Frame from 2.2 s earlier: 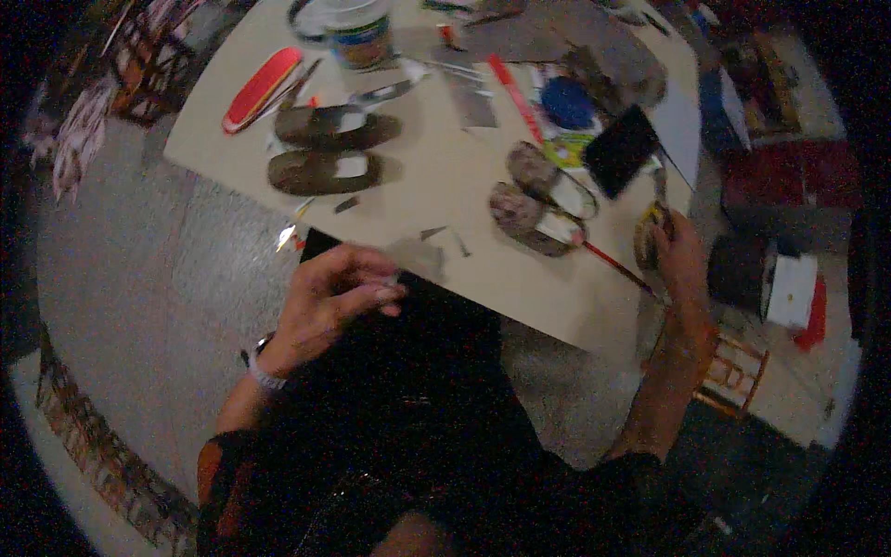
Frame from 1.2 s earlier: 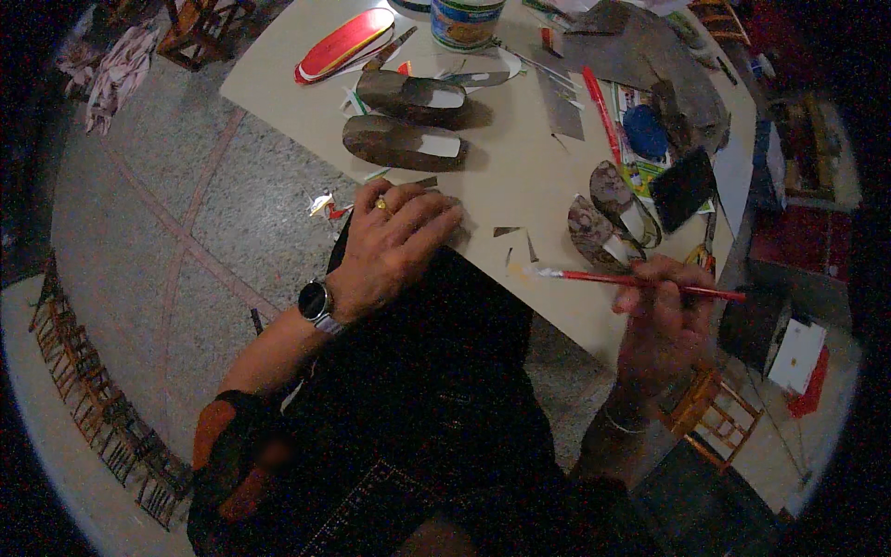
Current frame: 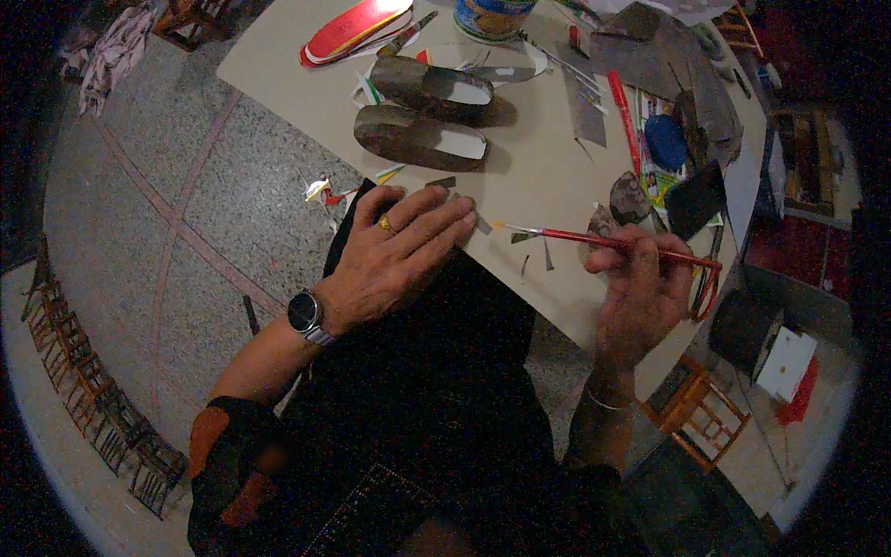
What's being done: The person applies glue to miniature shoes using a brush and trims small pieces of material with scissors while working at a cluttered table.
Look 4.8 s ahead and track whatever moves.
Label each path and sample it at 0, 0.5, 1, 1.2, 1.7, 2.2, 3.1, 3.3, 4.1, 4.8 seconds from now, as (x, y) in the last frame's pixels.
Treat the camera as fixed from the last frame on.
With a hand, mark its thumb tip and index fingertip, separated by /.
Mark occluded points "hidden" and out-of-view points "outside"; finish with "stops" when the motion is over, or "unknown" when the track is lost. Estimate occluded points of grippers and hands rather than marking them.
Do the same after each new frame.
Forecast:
red-handled glue brush: (610, 242) (600, 239) (602, 225) (571, 201) (573, 199) (568, 197) (741, 352) (722, 356) (657, 347) (677, 328)
small brown strip of material: (482, 223) (479, 219) (468, 219) (469, 224) (472, 227) (472, 226) (448, 242) (437, 234) (445, 197) (453, 181)
left hand: (436, 247)/(467, 217) (432, 248)/(466, 217) (425, 247)/(468, 227) (423, 247)/(465, 228) (424, 248)/(465, 227) (426, 248)/(466, 226) (410, 256)/(443, 240) (405, 253)/(435, 239) (435, 215)/(431, 213) (432, 195)/(435, 175)
right hand: (638, 240)/(640, 234) (630, 225)/(630, 226) (636, 211)/(636, 212) (606, 191)/(603, 190) (605, 181)/(602, 182) (606, 185)/(602, 184) (747, 393)/(756, 370) (694, 382)/(713, 366) (656, 306)/(658, 288) (471, 185)/(474, 175)

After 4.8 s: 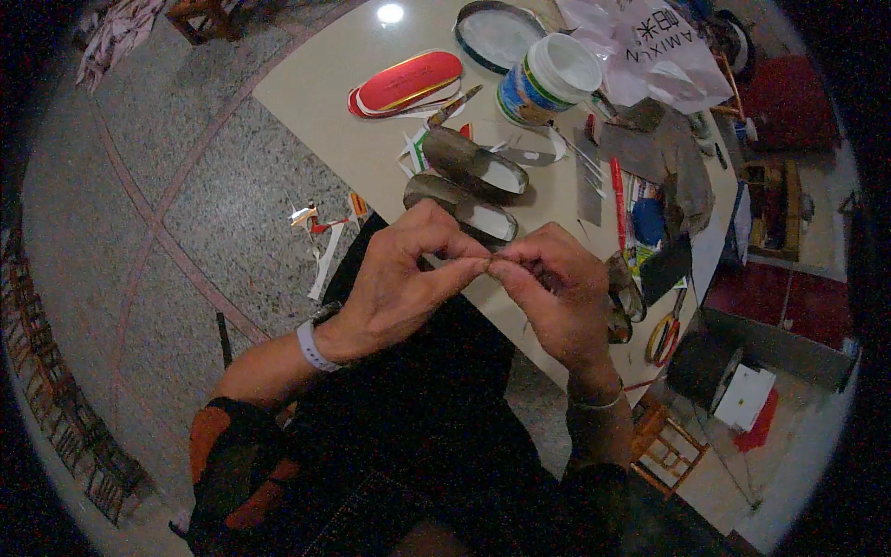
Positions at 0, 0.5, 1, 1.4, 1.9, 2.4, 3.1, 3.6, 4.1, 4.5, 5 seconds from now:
small brown strip of material: (491, 259) (500, 202) (493, 204) (491, 198) (493, 197) hidden hidden hidden hidden hidden hidden
pair of plain brown miniature shoes: (468, 185) (468, 185) (486, 187) (492, 183) (495, 183) (497, 190) (493, 189) (493, 188) (497, 196) (494, 207) (530, 247)
left hand: (473, 268)/(476, 251) (437, 198)/(450, 145) (471, 212)/(489, 166) (476, 207)/(486, 176) (479, 201)/(482, 182) (479, 199)/(482, 188) (481, 200)/(486, 179) (483, 204)/(493, 182) (478, 200)/(493, 190) (482, 195)/(508, 175) (515, 245)/(520, 244)
right hand: (505, 264)/(509, 256) (513, 204)/(515, 200) (506, 202)/(513, 199) (502, 205)/(509, 198) (502, 204)/(508, 200) (524, 199)/(529, 181) (504, 211)/(506, 192) (505, 213)/(508, 193) (545, 218)/(548, 197) (584, 246)/(587, 231) (642, 325)/(647, 315)

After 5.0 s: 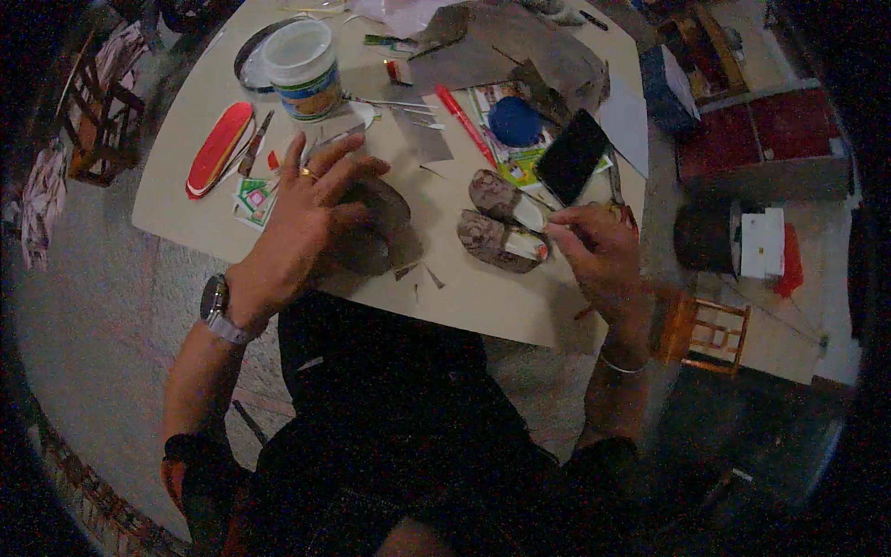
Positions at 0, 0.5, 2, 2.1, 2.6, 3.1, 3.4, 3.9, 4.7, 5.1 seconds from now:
pair of plain brown miniature shoes: (368, 223) (388, 240) (370, 229) (366, 229) stops
pair of patterned miniature shoes with red soles: (505, 220) (492, 220) (460, 223) (457, 223) (460, 223) (456, 236) (458, 236) (462, 247) stops
left hand: (353, 229)/(359, 225) (365, 244)/(387, 234) (340, 303)/(358, 271) (346, 305)/(360, 270) (352, 302)/(371, 265) (375, 351)/(399, 323) (420, 311)/(459, 271) (426, 308)/(453, 274) (341, 376)/(339, 360) (313, 342)/(290, 310)
right hand: (558, 231)/(559, 217) (517, 232)/(525, 227) (467, 277)/(462, 261) (459, 283)/(457, 267) (457, 290)/(454, 270) (522, 333)/(523, 323) (495, 342)/(497, 335) (495, 341)/(494, 334) (501, 341)/(501, 334) (490, 341)/(500, 339)

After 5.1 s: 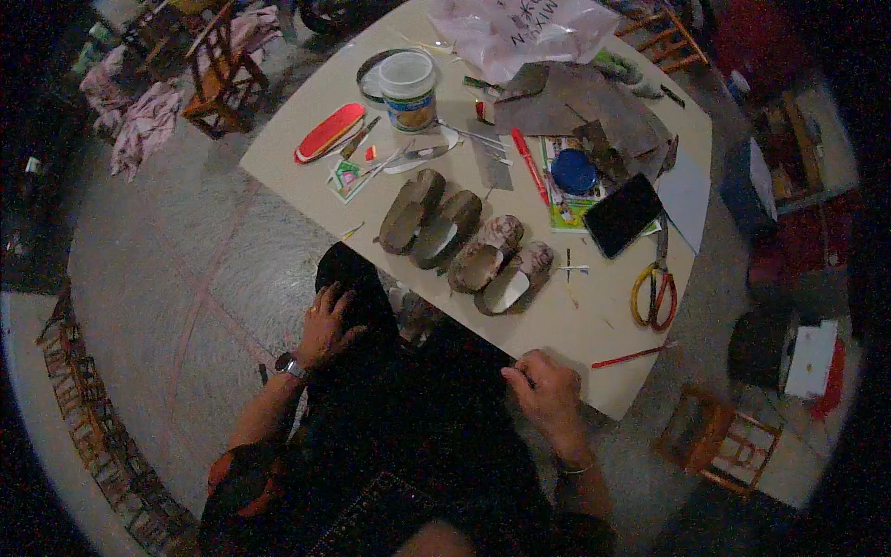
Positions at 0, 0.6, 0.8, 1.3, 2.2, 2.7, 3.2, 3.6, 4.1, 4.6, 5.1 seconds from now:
pair of patterned miniature shoes with red soles: (500, 266) (500, 266) (500, 266) (514, 267) (528, 264) (507, 246) (495, 186) (501, 151) (543, 172) (522, 162) (361, 153)
left hand: (360, 326)/(350, 290) (336, 308)/(337, 291) (309, 292)/(315, 281) (234, 284)/(239, 288) (235, 260)/(241, 264) (229, 262)/(235, 267) (246, 188)/(270, 193) (290, 116)/(378, 69) (295, 27)/outside outside/(464, 14) (298, 20)/(345, 52)
right hand: (513, 369)/(522, 370) (520, 384)/(534, 390) (516, 370)/(528, 378) (509, 293)/(521, 315) (549, 301)/(539, 265) (493, 249)/(499, 214) (471, 188)/(483, 153) (418, 125)/(502, 119) (454, 159)/(543, 136) (467, 161)/(511, 134) (589, 371)/(593, 361)

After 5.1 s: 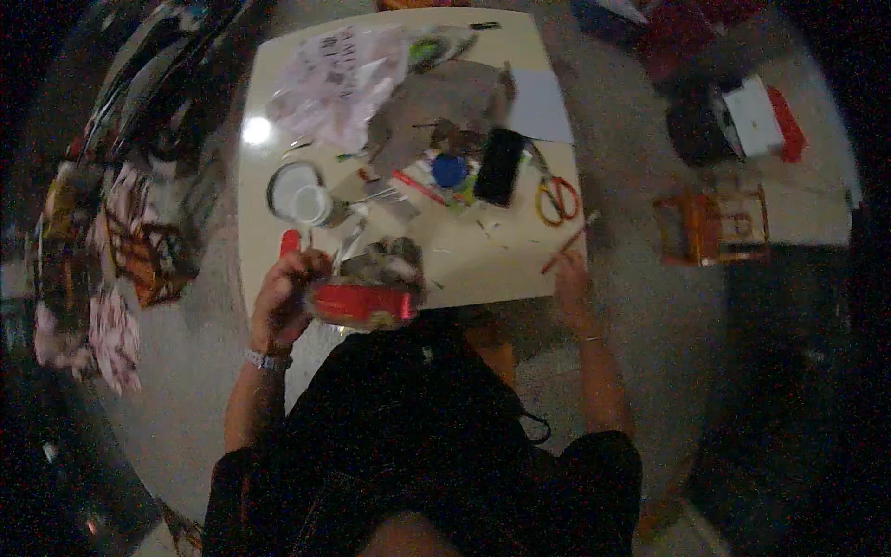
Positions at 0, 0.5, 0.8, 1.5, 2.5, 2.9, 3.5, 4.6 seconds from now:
red-handled glue brush: (568, 245) (568, 245) (568, 245) (568, 245) (568, 245) (568, 245) (568, 245) (425, 161)
pair of patterned miniature shoes with red soles: (365, 302) (413, 266) (413, 266) (420, 266) (373, 257) (340, 274) (329, 285) (297, 298)
left hand: (280, 284)/(307, 267) (317, 273)/(321, 269) (345, 287)/(348, 285) (340, 300)/(344, 297) (353, 269)/(340, 224) (318, 277)/(318, 232) (292, 280)/(309, 247) (265, 292)/(291, 264)
right hand: (551, 262)/(549, 254) (529, 266)/(529, 251) (453, 265)/(437, 241) (446, 266)/(437, 260) (417, 257)/(415, 249) (383, 288)/(380, 276) (426, 288)/(425, 276) (436, 146)/(426, 159)

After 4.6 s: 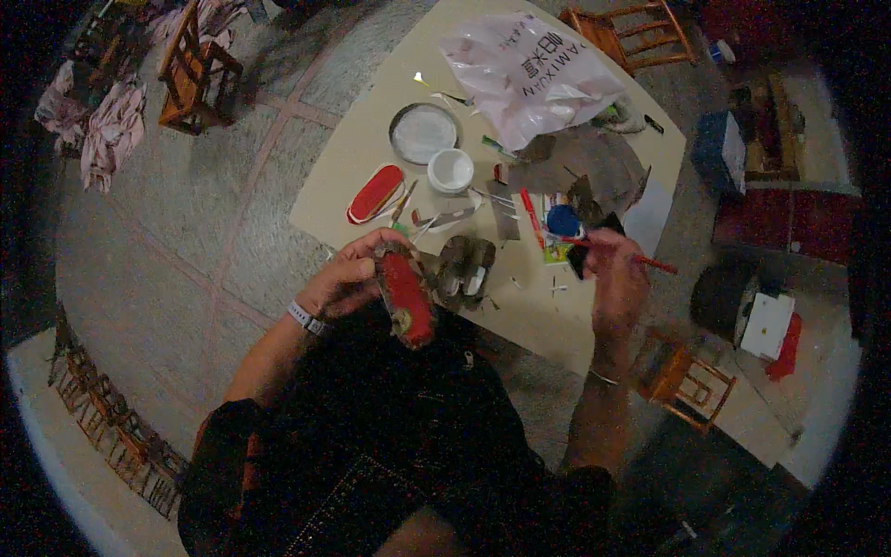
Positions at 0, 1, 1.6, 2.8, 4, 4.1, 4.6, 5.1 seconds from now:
red-handled glue brush: (610, 251) (510, 173) (507, 190) (309, 277) (306, 273) (299, 277) (297, 301) (305, 306)
pair of patterned miniature shoes with red soles: (406, 294) (341, 280) (334, 280) (325, 279) (310, 285) (311, 287) stops
left hand: (371, 265)/(404, 242) (299, 251)/(348, 232) (293, 259)/(341, 234) (292, 264)/(318, 222) (273, 273)/(318, 230) (276, 274)/(318, 231) stops
right hand: (622, 242)/(598, 238) (506, 167)/(499, 168) (534, 177)/(523, 176) (319, 287)/(334, 275) (316, 274)/(334, 274) (307, 275)/(326, 274) (307, 332)/(326, 315) (310, 331)/(331, 314)

